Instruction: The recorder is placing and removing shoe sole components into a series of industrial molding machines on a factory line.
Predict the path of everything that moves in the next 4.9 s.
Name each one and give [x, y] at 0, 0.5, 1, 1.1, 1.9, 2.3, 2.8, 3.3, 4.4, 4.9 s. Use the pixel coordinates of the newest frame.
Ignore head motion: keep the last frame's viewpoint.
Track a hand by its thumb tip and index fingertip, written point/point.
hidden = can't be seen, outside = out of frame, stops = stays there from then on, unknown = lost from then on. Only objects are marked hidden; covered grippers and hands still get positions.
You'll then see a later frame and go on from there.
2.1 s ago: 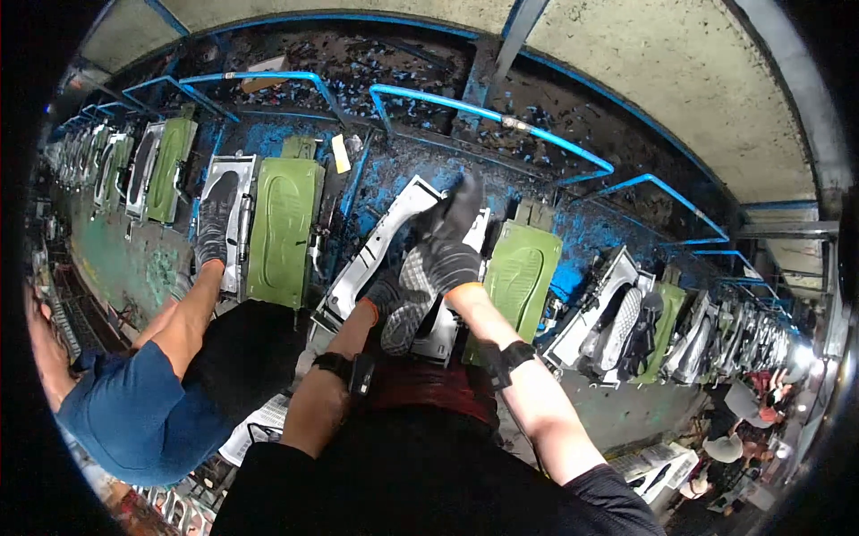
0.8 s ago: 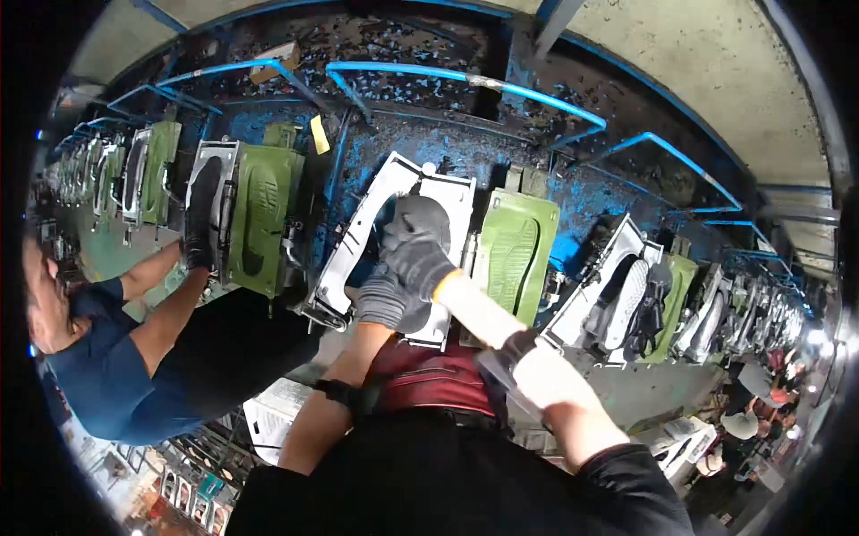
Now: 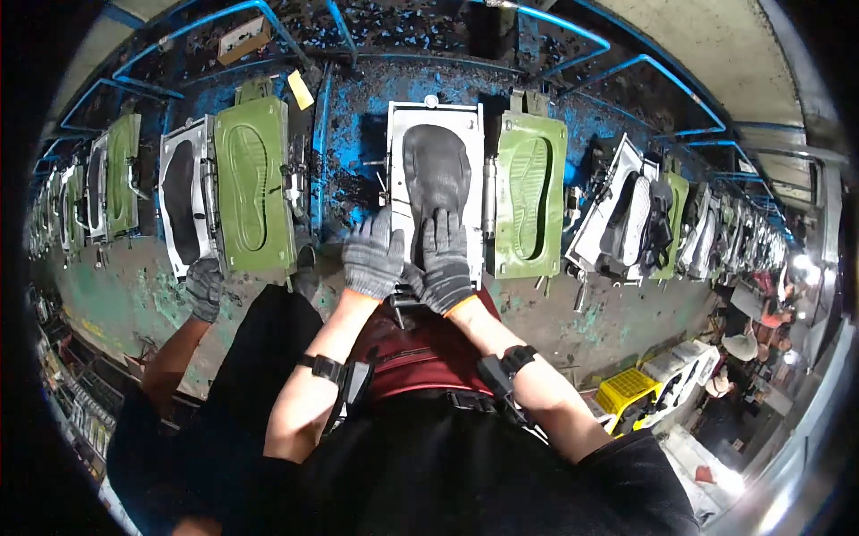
black sandal straps: [659, 228] [659, 228] [659, 228] [659, 228] [659, 228] [659, 228] [652, 227] [673, 193] [639, 198] hidden
hinged silver mold frame: [400, 188] [453, 184] stops
left hand: [405, 235]/[390, 213] [463, 192]/[447, 148] unknown
right hand: [409, 263]/[432, 215] [406, 307]/[429, 253] [407, 310]/[428, 255] [406, 313]/[424, 256] [443, 325]/[438, 293] [493, 318]/[494, 310] [644, 257]/[643, 258] [667, 219]/[665, 224] [626, 297]/[614, 289] [632, 222]/[631, 222]

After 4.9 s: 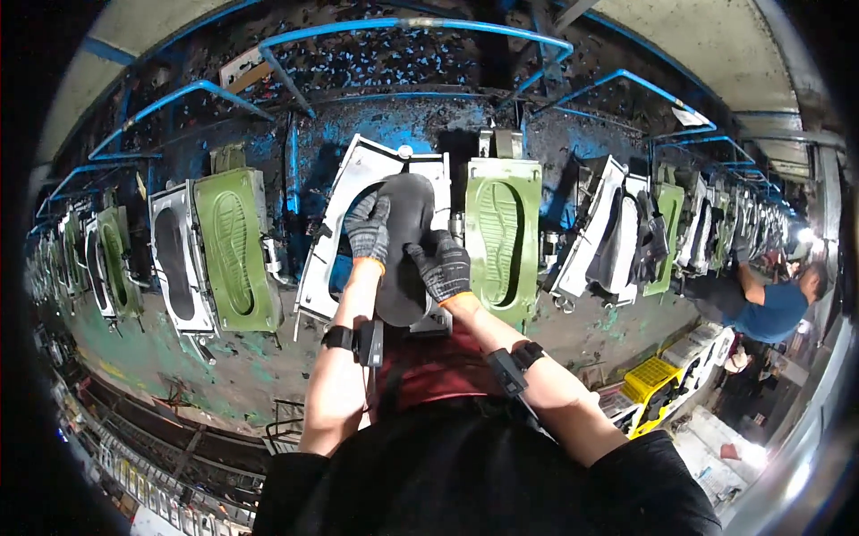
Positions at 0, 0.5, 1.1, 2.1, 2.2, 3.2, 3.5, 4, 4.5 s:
black sole insert with patterned underside: [623, 244] [623, 244] [623, 244] [623, 244] [623, 244] [623, 244] [623, 244] [634, 247] [574, 258]
black sandal straps: [651, 241] [651, 241] [651, 241] [651, 241] [651, 241] [651, 241] [651, 236] [669, 230] [598, 222]
hinged silver mold frame: [330, 228] [330, 228] [378, 247] stops
hinged silver mold frame: [587, 228] [587, 228] [587, 228] [587, 228] [587, 228] [587, 228] [587, 228] [587, 228] [542, 224]
left hand: [380, 206]/[373, 201] [380, 280]/[374, 263] [394, 348]/[366, 307] [444, 249]/[428, 203] [451, 249]/[436, 204] [544, 256]/[545, 238] [634, 282]/[642, 269] [611, 307]/[600, 292] [556, 295]/[550, 278]
right hand: [408, 251]/[419, 249] [371, 262]/[360, 252] [409, 275]/[393, 242] [393, 365]/[404, 333] [399, 367]/[409, 345] [590, 312]/[589, 312] [634, 283]/[646, 277] [663, 253]/[662, 260] [592, 313]/[586, 308]

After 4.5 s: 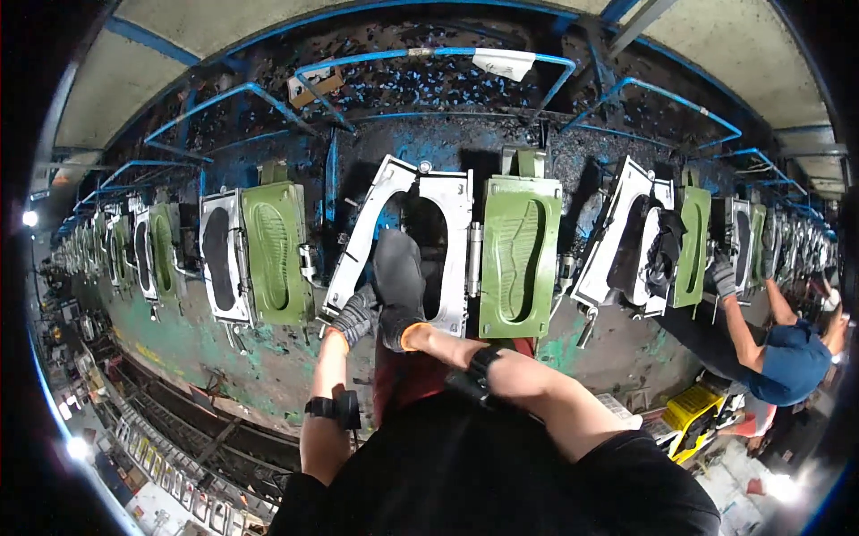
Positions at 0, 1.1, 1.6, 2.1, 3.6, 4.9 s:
black sole insert with patterned underside: [399, 275] [434, 258] [434, 262] [434, 262] [412, 263] [412, 263]
black sandal straps: [666, 247] [666, 247] [666, 247] [666, 247] [666, 247] [713, 216]
hinged silver mold frame: [356, 239] [372, 249] [380, 246] [389, 265] stops
left hand: [378, 313]/[379, 296] [422, 292]/[415, 271] [387, 342]/[375, 312] [433, 257]/[417, 228] [349, 256]/[344, 247] [636, 249]/[621, 234]
right hand: [428, 342]/[427, 335] [410, 274]/[401, 263] [426, 280]/[409, 251] [412, 340]/[434, 293] [425, 370]/[412, 352] [681, 230]/[681, 231]

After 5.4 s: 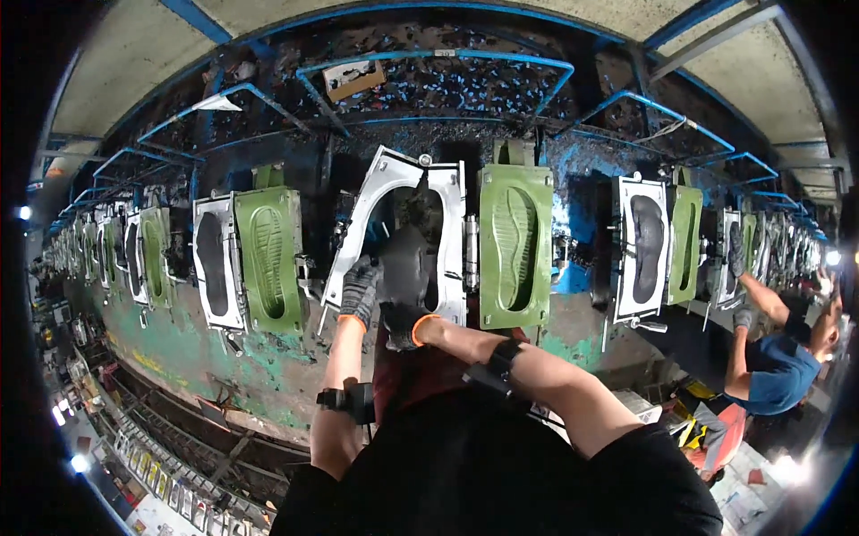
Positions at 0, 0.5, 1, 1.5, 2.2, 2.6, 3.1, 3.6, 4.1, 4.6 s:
black sole insert with patterned underside: [404, 272] [416, 267] [412, 255] [429, 256] [404, 252] [425, 263] stops
black sandal straps: [413, 228] [403, 203] hidden hidden hidden hidden hidden hidden hidden hidden
hinged silver mold frame: [353, 228] [353, 228] [353, 228] [357, 236] [386, 266] stops
left hand: [373, 273]/[370, 264] [409, 231]/[404, 226] [402, 263]/[395, 250] [361, 353]/[337, 301] [408, 279]/[406, 274] [405, 286]/[404, 292] [401, 197]/[365, 193] [426, 209]/[410, 185] [447, 254]/[442, 218] [460, 262]/[448, 222]
right hand: [384, 327]/[380, 309] [431, 252]/[441, 253] [417, 262]/[416, 250] [409, 277]/[394, 255] [429, 279]/[427, 277] [419, 309]/[422, 298] [423, 361]/[425, 317] [419, 363]/[429, 323] [423, 363]/[424, 321] [436, 365]/[432, 344]

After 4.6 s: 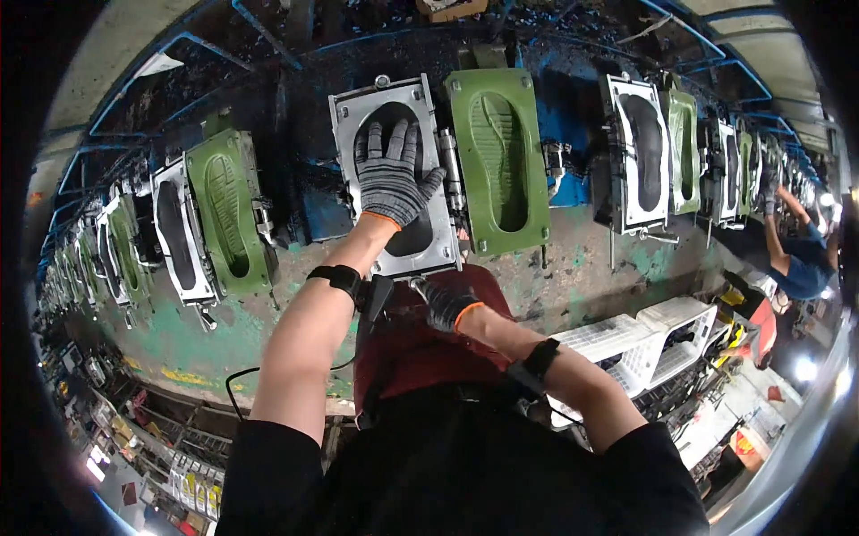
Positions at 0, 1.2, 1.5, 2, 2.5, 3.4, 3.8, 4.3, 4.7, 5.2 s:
black sole insert with patterned underside: [396, 180] [396, 180] [396, 180] [396, 180] [396, 180] [381, 177] [390, 172] [385, 177] stops
left hand: [435, 169]/[413, 123] [406, 154]/[395, 126] [415, 139]/[404, 112] [416, 147]/[405, 114] [423, 204]/[414, 159] [377, 229]/[378, 225] [390, 227]/[391, 227] [390, 218]/[382, 192] [428, 218]/[426, 184] [399, 206]/[387, 186]
right hand: [426, 299]/[418, 276] [401, 318]/[410, 299] [408, 325]/[414, 301] [403, 312]/[411, 293] [416, 301]/[410, 283] [398, 225]/[396, 216] [418, 218]/[416, 216] [418, 220]/[413, 194] [409, 221]/[401, 192] [365, 245]/[362, 207]

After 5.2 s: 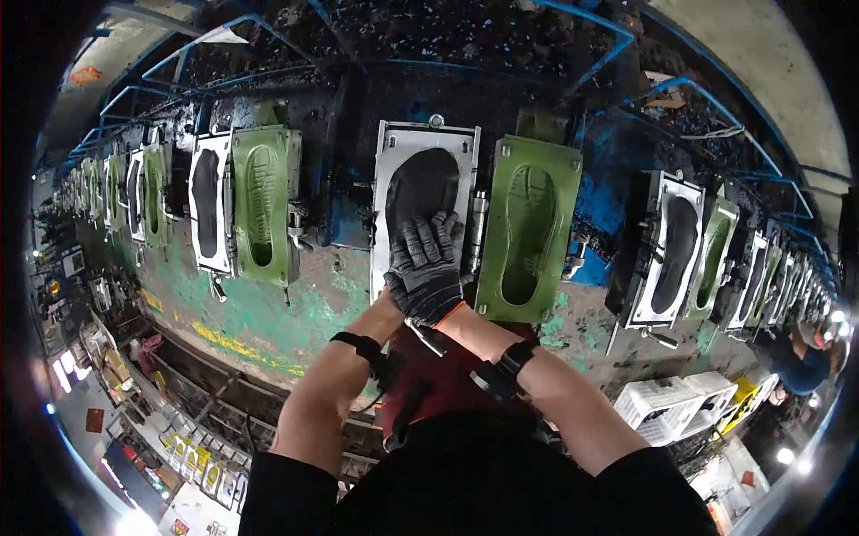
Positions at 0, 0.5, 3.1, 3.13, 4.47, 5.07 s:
black sole insert with patterned underside: hidden hidden [807, 348] [807, 348] [801, 315] [804, 314]
black sandal straps: hidden hidden [809, 348] [809, 348] [817, 321] hidden
hinged silver mold frame: hidden hidden [808, 346] [808, 346] [808, 346] [812, 309]
left hand: [434, 242]/[428, 219] [405, 268]/[401, 238] [740, 379]/[739, 379] [741, 381]/[741, 380] [787, 301]/[792, 294] [794, 322]/[791, 313]
right hand: [391, 275]/[398, 238] [426, 264]/[436, 221] [724, 415]/[725, 414] [725, 415]/[725, 415] [808, 323]/[805, 323] [792, 335]/[791, 335]

